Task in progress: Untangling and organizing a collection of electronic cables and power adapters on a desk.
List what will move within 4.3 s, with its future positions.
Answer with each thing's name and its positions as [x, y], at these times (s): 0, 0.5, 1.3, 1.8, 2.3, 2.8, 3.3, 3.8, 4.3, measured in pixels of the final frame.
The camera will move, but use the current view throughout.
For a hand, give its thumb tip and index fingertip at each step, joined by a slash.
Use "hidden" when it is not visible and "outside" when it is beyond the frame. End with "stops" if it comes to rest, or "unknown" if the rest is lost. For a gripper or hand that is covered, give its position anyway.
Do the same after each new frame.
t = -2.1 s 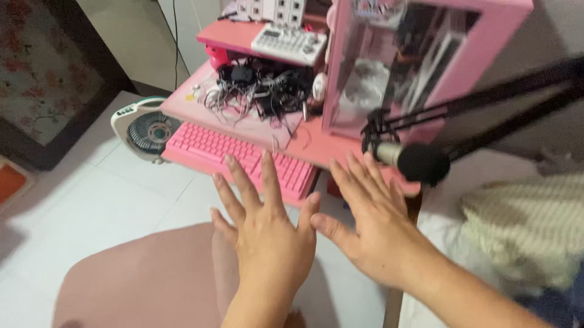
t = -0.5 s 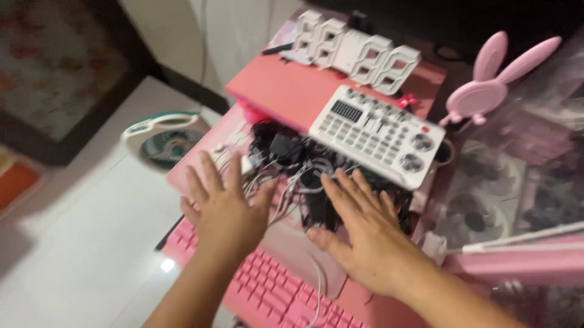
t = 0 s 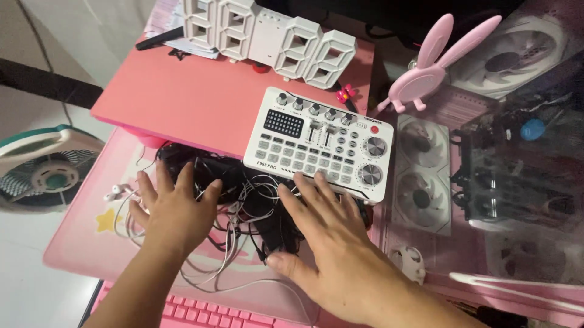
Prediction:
black power adapter with cord: [214, 173] [218, 173] [218, 211] [169, 247] [62, 180] [20, 173] [36, 174] [61, 183] [114, 166]
white charger with cable: [168, 227] [168, 227] hidden hidden [54, 270] [3, 273] [4, 273] [17, 276] [77, 268]
left hand: [218, 185]/[188, 162] [224, 192]/[193, 159] [230, 224]/[189, 211] [198, 262]/[183, 215] [55, 189]/[92, 171] outside/[41, 176] [13, 182]/[56, 176] [45, 191]/[82, 179] [108, 161]/[129, 158]
right hand: [273, 260]/[287, 188] [271, 263]/[291, 191] [287, 319]/[302, 232] [191, 304]/[193, 197] [79, 219]/[102, 160] [39, 214]/[70, 177] [48, 210]/[76, 184] [68, 217]/[93, 188] [161, 180]/[159, 162]

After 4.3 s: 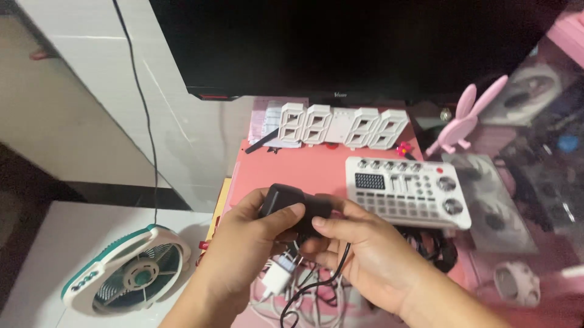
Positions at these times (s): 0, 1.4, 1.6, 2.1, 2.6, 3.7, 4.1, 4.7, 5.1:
black power adapter with cord: [297, 205] [310, 233] [306, 235] [299, 243] [310, 218] [313, 226] [317, 252] [272, 232] [270, 230]
white charger with cable: [277, 275] hidden hidden hidden hidden hidden hidden [272, 264] [272, 264]
left hand: [298, 201]/[298, 201] [306, 227]/[304, 230] [300, 235]/[301, 232] [298, 243]/[299, 234] [310, 218]/[311, 210] [307, 231]/[311, 224] [327, 264]/[325, 252] [257, 218]/[251, 207] [267, 230]/[267, 216]
right hand: [320, 214]/[307, 205] [338, 222]/[324, 226] [334, 227]/[318, 229] [326, 242]/[314, 237] [335, 214]/[319, 204] [354, 236]/[344, 225] [359, 235]/[349, 236] [367, 240]/[365, 236] [367, 237]/[364, 231]

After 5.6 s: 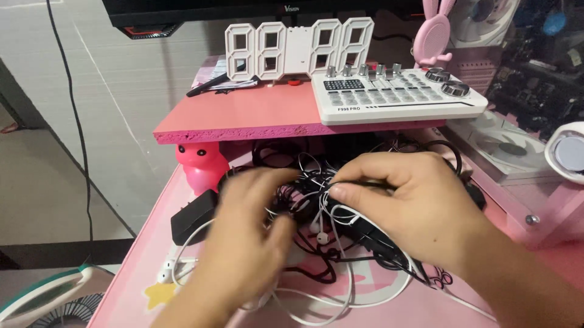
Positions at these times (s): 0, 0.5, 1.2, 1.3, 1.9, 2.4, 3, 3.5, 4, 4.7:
black power adapter with cord: [194, 217] [163, 230] [181, 227] [174, 231] [189, 221] [177, 240] hidden hidden [206, 222] [219, 221]
left hand: [281, 219]/[283, 175] [240, 165]/[250, 187] [310, 204]/[294, 174] [303, 192]/[283, 201] [217, 208]/[180, 192] [292, 229]/[295, 219] [213, 204]/[230, 207] [220, 206]/[236, 213] [307, 204]/[275, 166] [357, 228]/[347, 181]
right hand: [338, 196]/[335, 188] [374, 185]/[369, 182] [305, 188]/[299, 183] [321, 179]/[319, 181] [373, 165]/[364, 166] [321, 220]/[316, 218] [389, 186]/[374, 179] [375, 185]/[363, 183] [368, 197]/[357, 191] [359, 210]/[342, 210]

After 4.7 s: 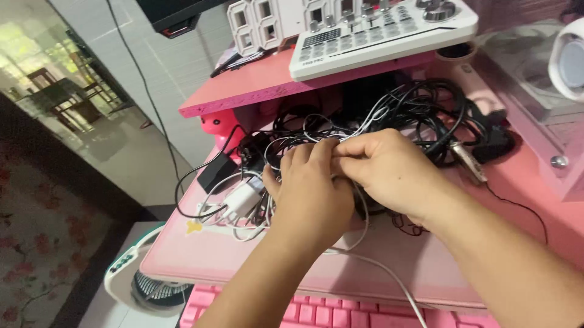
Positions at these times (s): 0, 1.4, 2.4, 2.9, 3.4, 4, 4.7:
black power adapter with cord: [217, 171] [213, 190] [224, 183] [220, 181] [207, 200] [211, 195] [257, 179]
left hand: [336, 182]/[331, 142] [310, 187]/[306, 198] [310, 182]/[318, 195] [325, 191]/[321, 187] [325, 198]/[323, 186] [318, 187]/[319, 186] [373, 158]/[368, 154]
right hand: [334, 165]/[324, 166] [342, 183]/[338, 179] [353, 173]/[352, 166] [358, 197]/[358, 187] [350, 186]/[343, 174] [352, 135]/[343, 156] [375, 135]/[381, 156]

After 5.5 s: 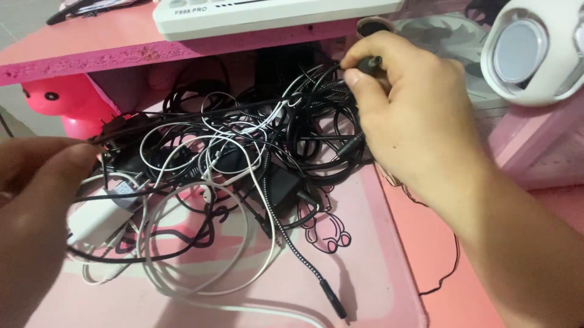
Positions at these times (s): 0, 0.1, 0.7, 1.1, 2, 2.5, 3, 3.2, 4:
black power adapter with cord: [33, 193] [29, 193] [10, 197] [29, 190] [26, 190] [10, 189] [23, 194] [6, 209] [34, 189]
left hand: [73, 147]/[82, 148] [106, 145]/[111, 144] [239, 208]/[235, 177] outside/[310, 304] outside outside outside [193, 191]/[78, 118] [170, 190]/[182, 197]
right hand: [345, 76]/[344, 66] [356, 91]/[360, 77] [282, 168]/[267, 146] [284, 161]/[271, 147] [280, 168]/[272, 152] [297, 117]/[268, 110] [296, 32]/[280, 41] [241, 25]/[228, 34] [300, 65]/outside

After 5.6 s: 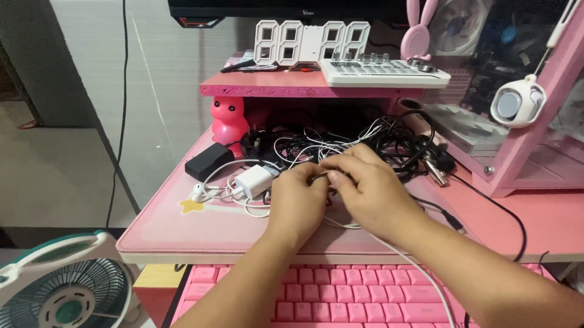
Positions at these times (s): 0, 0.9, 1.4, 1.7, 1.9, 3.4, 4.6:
black power adapter with cord: [209, 161] [223, 168] [222, 166] [221, 166] [224, 163] [259, 156] [299, 136]
left hand: [323, 175]/[324, 173] [311, 170]/[306, 164] [311, 169]/[307, 165] [312, 168]/[309, 164] [312, 168]/[310, 164] [303, 160]/[279, 139] [319, 169]/[311, 144]
right hand: [331, 178]/[323, 164] [413, 99]/[404, 58] unknown

